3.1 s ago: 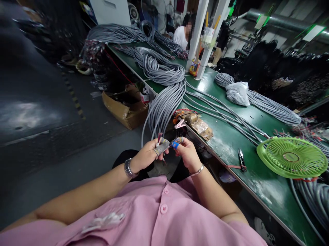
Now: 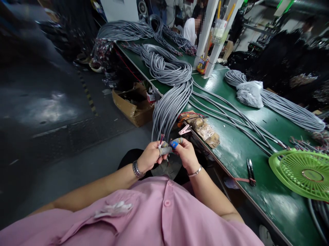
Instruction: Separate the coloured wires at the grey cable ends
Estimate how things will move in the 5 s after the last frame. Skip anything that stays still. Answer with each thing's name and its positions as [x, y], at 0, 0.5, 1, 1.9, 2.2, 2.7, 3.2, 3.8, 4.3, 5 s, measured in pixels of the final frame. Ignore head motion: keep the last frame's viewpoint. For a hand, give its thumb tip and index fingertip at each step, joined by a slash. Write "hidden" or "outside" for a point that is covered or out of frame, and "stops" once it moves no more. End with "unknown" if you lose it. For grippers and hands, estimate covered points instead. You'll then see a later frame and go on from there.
grey cable with coloured wire ends: [164, 146] [164, 146] [164, 146] [164, 143] [168, 140] [170, 137] stops
left hand: [170, 149]/[166, 154] [170, 147]/[166, 154] [170, 148]/[165, 152] [167, 145]/[164, 149] [172, 143]/[169, 145] [175, 140]/[173, 141] [176, 141]/[172, 142] [174, 142]/[171, 145] [178, 140]/[174, 143] [177, 140]/[174, 143]
right hand: [172, 143]/[173, 145] [172, 144]/[173, 145] [174, 145]/[174, 146] [184, 142]/[183, 145] [192, 133]/[184, 137] [191, 127]/[183, 129] [191, 127]/[183, 130] [190, 129]/[184, 131] [191, 128]/[185, 130] [192, 127]/[184, 129]

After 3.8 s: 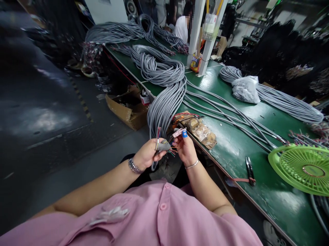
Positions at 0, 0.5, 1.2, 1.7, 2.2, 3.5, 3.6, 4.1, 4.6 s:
grey cable with coloured wire ends: [163, 143] [165, 141] [164, 141] [163, 142] [163, 143] [159, 141] [160, 141] [161, 142] [165, 153]
left hand: [168, 146]/[164, 149] [172, 143]/[168, 147] [171, 143]/[168, 146] [168, 144]/[165, 147] [169, 146]/[166, 148] [165, 142]/[163, 142] [166, 141]/[164, 142] [168, 145]/[165, 146] [172, 161]/[169, 164]
right hand: [184, 131]/[178, 133] [185, 129]/[179, 132] [186, 129]/[179, 131] [186, 130]/[177, 133] [188, 129]/[179, 132] [184, 131]/[179, 133] [183, 131]/[179, 133] [186, 131]/[179, 135] [166, 151]/[170, 153]

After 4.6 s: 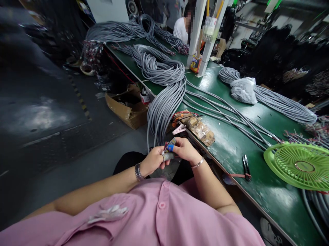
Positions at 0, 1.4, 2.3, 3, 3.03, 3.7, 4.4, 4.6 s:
grey cable with coloured wire ends: [165, 149] [164, 147] [158, 146] [157, 144] stops
left hand: [171, 156]/[169, 159] [171, 154]/[167, 157] [166, 148]/[163, 150] [163, 147]/[160, 149] [163, 147]/[161, 149] [162, 144]/[160, 146] [160, 146]/[158, 148] [159, 146]/[157, 149]
right hand: [167, 147]/[170, 149] [169, 146]/[171, 148] [166, 143]/[168, 144] [163, 141]/[165, 142] [163, 142]/[165, 142] [165, 141]/[167, 143] [169, 138]/[169, 143] [169, 141]/[168, 143]

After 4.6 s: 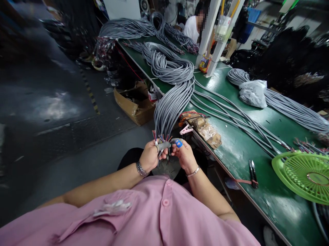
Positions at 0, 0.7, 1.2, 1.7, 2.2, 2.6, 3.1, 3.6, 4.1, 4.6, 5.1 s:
grey cable with coloured wire ends: [162, 143] [164, 144] [164, 144] [165, 144] [163, 142] [168, 137] [172, 136] [170, 139] [173, 137] [173, 138] [170, 139]
left hand: [166, 145]/[164, 148] [169, 147]/[166, 149] [168, 146]/[166, 148] [169, 146]/[167, 148] [167, 144]/[164, 146] [173, 140]/[172, 142] [177, 139]/[176, 141] [176, 142]/[173, 146] [179, 140]/[177, 143] [178, 142]/[176, 143] [175, 141]/[173, 143]
right hand: [177, 141]/[175, 143] [174, 144]/[175, 145] [174, 144]/[175, 145] [174, 145]/[175, 146] [187, 140]/[182, 142] [194, 130]/[185, 132] [193, 127]/[187, 130] [194, 128]/[186, 129] [192, 126]/[185, 129] [196, 127]/[186, 128] [192, 129]/[186, 131]

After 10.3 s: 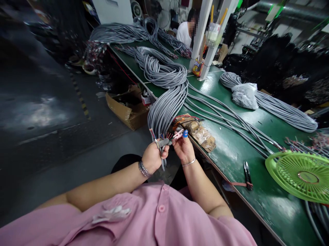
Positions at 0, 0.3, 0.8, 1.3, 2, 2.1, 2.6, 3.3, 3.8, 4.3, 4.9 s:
right hand: [183, 131]/[180, 132] [183, 130]/[180, 132] [183, 135]/[177, 136] [176, 143]/[175, 141] [174, 140]/[173, 142] [180, 137]/[175, 139] [186, 131]/[177, 133] [185, 130]/[180, 133] [187, 132]/[176, 137] [186, 128]/[181, 134] [187, 129]/[181, 134]

